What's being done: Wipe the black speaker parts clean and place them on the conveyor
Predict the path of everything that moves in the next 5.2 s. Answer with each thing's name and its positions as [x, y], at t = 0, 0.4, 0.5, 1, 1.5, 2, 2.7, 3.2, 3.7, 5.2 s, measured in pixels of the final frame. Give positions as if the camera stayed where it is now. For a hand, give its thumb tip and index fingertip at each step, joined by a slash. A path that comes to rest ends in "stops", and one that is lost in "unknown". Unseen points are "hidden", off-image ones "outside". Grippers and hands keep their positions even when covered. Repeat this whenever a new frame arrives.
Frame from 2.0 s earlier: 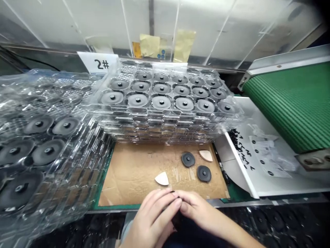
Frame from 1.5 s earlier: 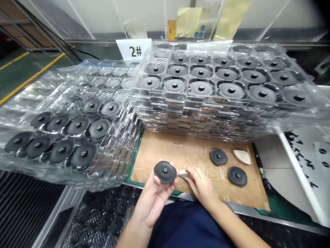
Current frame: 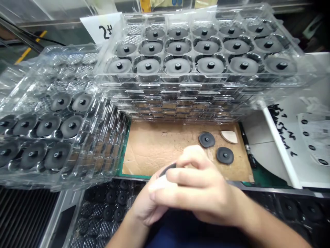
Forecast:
black speaker part: hidden [175, 190] [171, 186] [167, 164] [168, 166] [172, 174] [167, 166] [159, 156] [154, 154] [156, 152]
cream wedge sponge: [161, 183] [173, 160] [189, 152] [186, 167] [175, 181] [169, 155] [177, 182] [185, 151] [186, 156] [188, 143]
right hand: [179, 185]/[163, 190] [183, 167]/[169, 164] [186, 156]/[179, 145] [186, 167]/[181, 161] [173, 175]/[161, 173] [177, 170]/[164, 164] [186, 179]/[174, 171] [184, 153]/[177, 151] [184, 157]/[183, 153] [187, 148]/[182, 145]

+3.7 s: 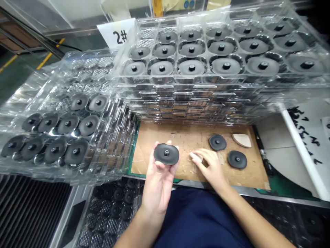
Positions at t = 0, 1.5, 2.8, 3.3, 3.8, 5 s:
black speaker part: [167, 154] [169, 152] [183, 170] [191, 179] [186, 174] [189, 176]
cream wedge sponge: [196, 158] [200, 144] [187, 184] [184, 167] [181, 151] [184, 161]
left hand: [161, 157]/[159, 144] [168, 157]/[161, 144] [181, 181]/[181, 152] [184, 181]/[188, 164] [175, 177]/[176, 155] [190, 171]/[187, 156]
right hand: [194, 158]/[192, 154] [199, 149]/[194, 146] [193, 184]/[179, 183] [192, 159]/[179, 163] [189, 152]/[175, 154] [192, 167]/[179, 160]

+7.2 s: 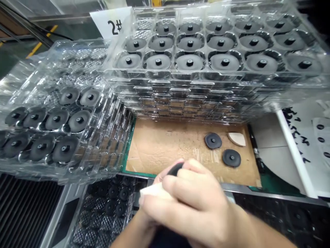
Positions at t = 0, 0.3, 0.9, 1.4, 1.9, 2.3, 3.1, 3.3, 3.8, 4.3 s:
black speaker part: hidden hidden [169, 163] [169, 162] [172, 174] [173, 173] [162, 165] [159, 163] [165, 165] [172, 169]
cream wedge sponge: [153, 193] [151, 177] [194, 149] [162, 172] [179, 144] [198, 151] [152, 182] [184, 148] [169, 156] [183, 180]
right hand: [176, 184]/[161, 187] [176, 176]/[158, 179] [191, 153]/[185, 147] [176, 176]/[162, 172] [184, 148]/[172, 146] [199, 152]/[192, 145] [176, 170]/[158, 172] [184, 151]/[175, 148] [182, 155]/[172, 146] [185, 178]/[174, 177]

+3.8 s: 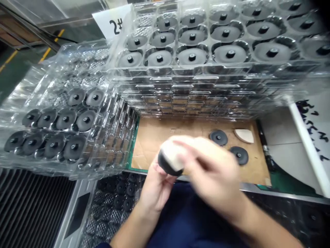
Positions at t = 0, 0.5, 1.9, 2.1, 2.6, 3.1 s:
black speaker part: [168, 163] [176, 166] [190, 199] [198, 192] [217, 179] [228, 180]
cream wedge sponge: [173, 154] [187, 178] [185, 153] stops
left hand: [162, 160]/[167, 144] [170, 167]/[174, 149] [198, 236]/[157, 176] [206, 215]/[174, 177] [227, 201]/[198, 140] [243, 206]/[218, 142]
right hand: [185, 153]/[175, 144] [188, 176]/[177, 174] [193, 176]/[185, 172] [207, 179]/[199, 175] [229, 188]/[222, 178] [239, 189]/[238, 185]

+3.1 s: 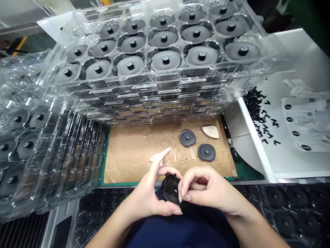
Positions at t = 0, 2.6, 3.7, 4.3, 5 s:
black speaker part: hidden [227, 150] [113, 173] [143, 177] [145, 179]
cream wedge sponge: [156, 158] hidden [156, 158] [162, 163] [171, 188]
left hand: [183, 216]/[170, 149] [149, 181]/[161, 160] [96, 184]/[114, 158] [129, 190]/[145, 156] [134, 192]/[147, 156]
right hand: [180, 199]/[181, 194] [206, 171]/[190, 142] [158, 159]/[153, 153] [167, 177]/[152, 172] [174, 186]/[160, 180]

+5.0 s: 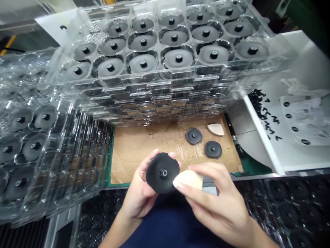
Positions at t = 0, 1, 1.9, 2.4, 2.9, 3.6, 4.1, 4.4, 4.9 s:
black speaker part: [163, 173] [168, 167] [164, 161] [158, 153] [164, 151] [171, 165] [176, 172] [173, 173] [168, 176]
cream wedge sponge: [189, 181] [186, 172] [186, 157] [185, 170] [186, 164] [178, 181] [174, 172] [171, 166] [185, 159]
left hand: [156, 186]/[161, 151] [166, 189]/[156, 152] [162, 178]/[154, 148] [151, 158]/[152, 141] [157, 155]/[158, 138] [177, 171]/[175, 154] [177, 173]/[177, 155] unknown
right hand: [192, 179]/[178, 174] [190, 182]/[178, 175] [185, 176]/[174, 167] [185, 159]/[179, 160] [186, 160]/[182, 156] [171, 175]/[160, 181] [191, 164]/[178, 164] [180, 170]/[165, 173] [186, 156]/[181, 153]

